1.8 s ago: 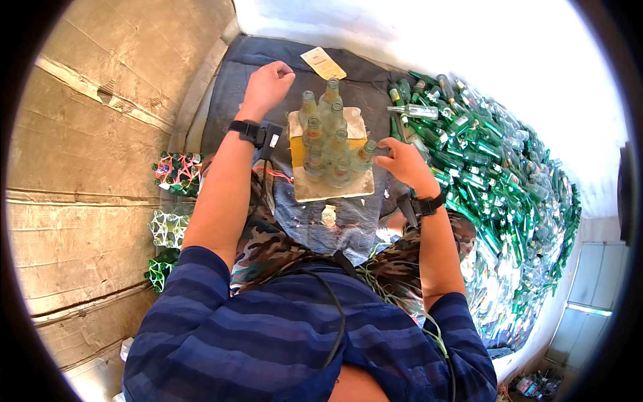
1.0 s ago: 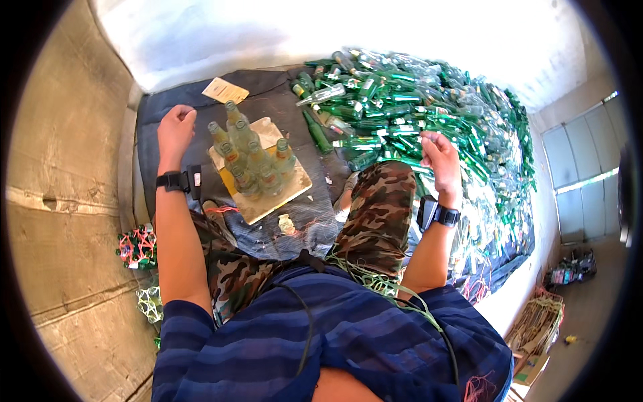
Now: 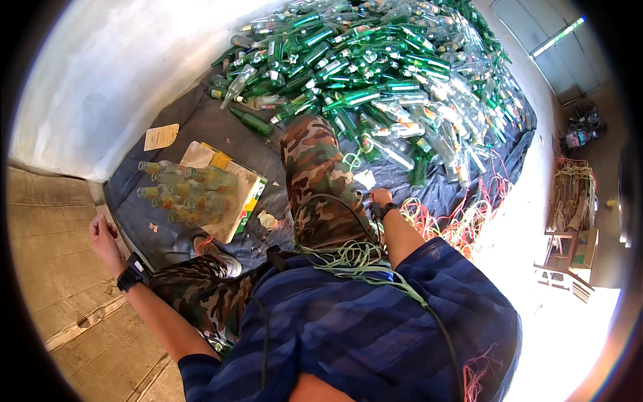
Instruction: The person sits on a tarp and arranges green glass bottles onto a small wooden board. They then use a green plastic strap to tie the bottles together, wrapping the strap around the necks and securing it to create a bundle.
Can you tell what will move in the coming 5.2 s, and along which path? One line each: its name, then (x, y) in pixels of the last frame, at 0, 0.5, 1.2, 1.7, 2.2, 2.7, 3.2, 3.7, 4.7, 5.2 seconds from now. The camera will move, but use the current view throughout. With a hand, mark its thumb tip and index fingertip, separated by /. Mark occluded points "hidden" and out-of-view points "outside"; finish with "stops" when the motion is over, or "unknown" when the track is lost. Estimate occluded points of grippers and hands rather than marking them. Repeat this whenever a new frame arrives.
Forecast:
clear glass bottle: (394, 155) (394, 155) (404, 152) (413, 157) (411, 171) (404, 130) (247, 84) (176, 142) (185, 162) (189, 164)
left hand: (101, 216)/(106, 218) (112, 221)/(115, 228) (114, 218)/(117, 222) (120, 207)/(123, 212) (108, 195)/(111, 194) (113, 187)/(115, 187) (116, 189)/(120, 188) (120, 186)/(124, 186) (125, 180)/(126, 182) (126, 179)/(128, 181)
right hand: (368, 191)/(368, 198) (373, 167)/(370, 167) (375, 142)/(376, 141) (396, 152)/(396, 152) (420, 160)/(417, 161) (427, 111)/(422, 106) (264, 31)/(272, 27) (190, 107)/(193, 103) (186, 147)/(188, 139) (188, 153)/(190, 145)

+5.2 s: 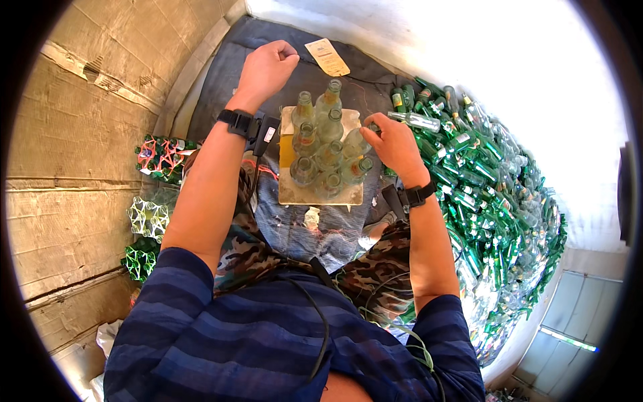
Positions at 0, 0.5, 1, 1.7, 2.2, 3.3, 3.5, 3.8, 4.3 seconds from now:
left hand: (295, 57)/(290, 58) (296, 59)/(292, 60) (297, 60)/(293, 61) (297, 62)/(293, 63) (299, 60)/(297, 62) (273, 56)/(273, 58) (268, 55)/(266, 57) (261, 48)/(260, 50) (266, 49)/(262, 53)
right hand: (364, 131)/(371, 126) (361, 136)/(366, 126) (357, 137)/(365, 129) (376, 132)/(386, 115) (466, 137)/(470, 133) (406, 275)/(403, 277) (402, 271)/(399, 273) (406, 271)/(401, 271) (423, 265)/(422, 264)

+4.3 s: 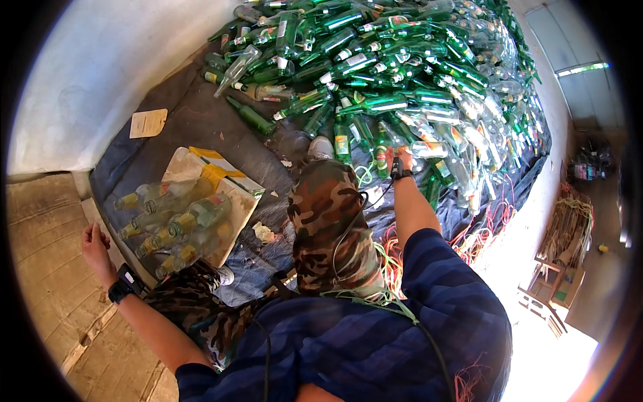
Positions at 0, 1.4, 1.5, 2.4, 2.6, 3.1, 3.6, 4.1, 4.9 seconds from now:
clear glass bottle with orange label: (427, 150) (336, 25) (289, 19) (156, 174) (152, 175) (147, 186) (149, 187) (151, 188) (154, 185)
left hand: (95, 223)/(98, 224) (82, 206)/(85, 203) (80, 206)/(83, 203) (89, 202)/(92, 201) (91, 201)/(94, 201) (92, 201)/(95, 201) stops
right hand: (399, 148)/(397, 147) (390, 36)/(384, 47) (356, 18)/(348, 26) (163, 131)/(178, 115) (158, 140)/(171, 125) (153, 164)/(158, 146) unknown

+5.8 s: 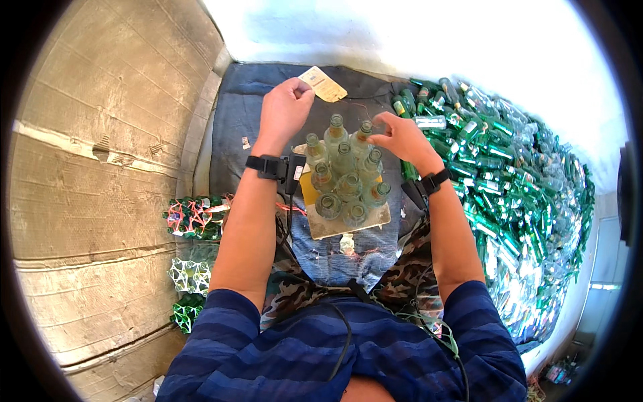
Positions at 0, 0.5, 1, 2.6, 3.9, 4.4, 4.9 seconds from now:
green plastic strap: hidden hidden hidden (428, 261) (527, 234) (492, 146) (438, 138)
left hand: (311, 92)/(307, 95) (310, 93)/(311, 94) (330, 122)/(325, 120) (344, 259)/(344, 251) (490, 240)/(506, 195) (446, 147)/(448, 164) (408, 132)/(423, 147)
right hand: (372, 140)/(380, 122) (449, 122)/(449, 119) (504, 236)/(500, 238) (413, 262)/(410, 265) (580, 218)/(575, 198) (525, 133)/(520, 125) (465, 134)/(471, 119)

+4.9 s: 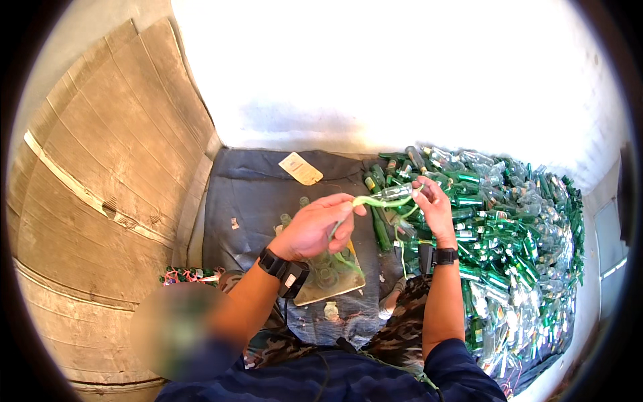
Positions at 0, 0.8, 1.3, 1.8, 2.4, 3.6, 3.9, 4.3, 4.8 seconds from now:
green plastic strap: (384, 203) (328, 159) (349, 193) (358, 213) (305, 169) (343, 182) (306, 159) (293, 141) (376, 186)
left hand: (347, 203)/(361, 212) (221, 162)/(228, 139) (348, 219)/(359, 207) (340, 217)/(336, 212) (196, 156)/(200, 168) (318, 187)/(315, 183) (217, 151)/(217, 153) (214, 149)/(213, 149) (358, 205)/(353, 199)
right hand: (414, 193)/(419, 180) (439, 190)/(432, 197) (347, 221)/(343, 216) (381, 212)/(383, 217) (447, 187)/(448, 195) (404, 190)/(406, 191) (452, 188)/(455, 194) (450, 184)/(451, 189) (354, 221)/(356, 213)

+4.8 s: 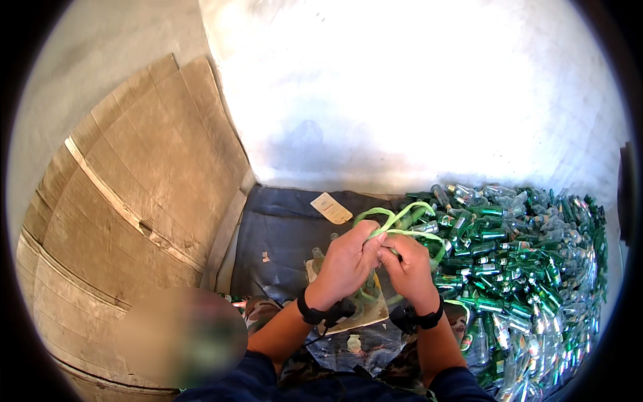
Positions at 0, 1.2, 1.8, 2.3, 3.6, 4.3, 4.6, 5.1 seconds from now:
green plastic strap: (397, 221) (325, 207) (335, 196) (414, 234) (319, 161) (406, 227) (364, 229) (296, 232)
left hand: (381, 238)/(377, 232) (219, 184)/(216, 195) (314, 195)/(309, 193) (385, 240)/(381, 237) (246, 180)/(239, 176) (390, 236)/(385, 230) (336, 201)/(333, 195) (238, 205)/(229, 201)
right hand: (378, 252)/(380, 245) (465, 234)/(464, 237) (403, 237)/(399, 246) (382, 256)/(379, 252) (446, 224)/(445, 231) (392, 251)/(391, 252) (405, 245)/(402, 250) (387, 261)/(385, 266)

